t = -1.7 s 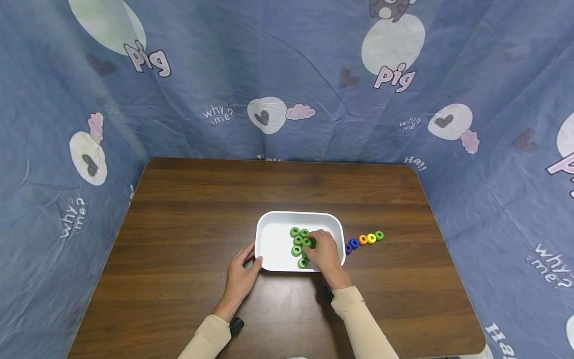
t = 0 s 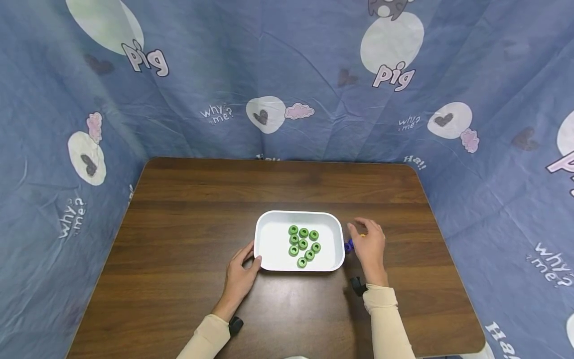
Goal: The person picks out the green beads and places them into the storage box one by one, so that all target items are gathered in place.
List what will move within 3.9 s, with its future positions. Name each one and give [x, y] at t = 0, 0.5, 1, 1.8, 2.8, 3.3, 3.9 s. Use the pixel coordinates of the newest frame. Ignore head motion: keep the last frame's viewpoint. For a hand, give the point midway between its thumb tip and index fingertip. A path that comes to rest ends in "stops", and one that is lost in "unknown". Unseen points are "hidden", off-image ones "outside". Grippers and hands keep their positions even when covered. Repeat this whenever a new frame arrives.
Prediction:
green ring bead: [379, 234] [379, 234] [380, 234] [380, 233] [381, 228] [342, 218] [293, 240]
right hand: [343, 222] [369, 229] [370, 231] [372, 232] [371, 227] [332, 218] [283, 238]

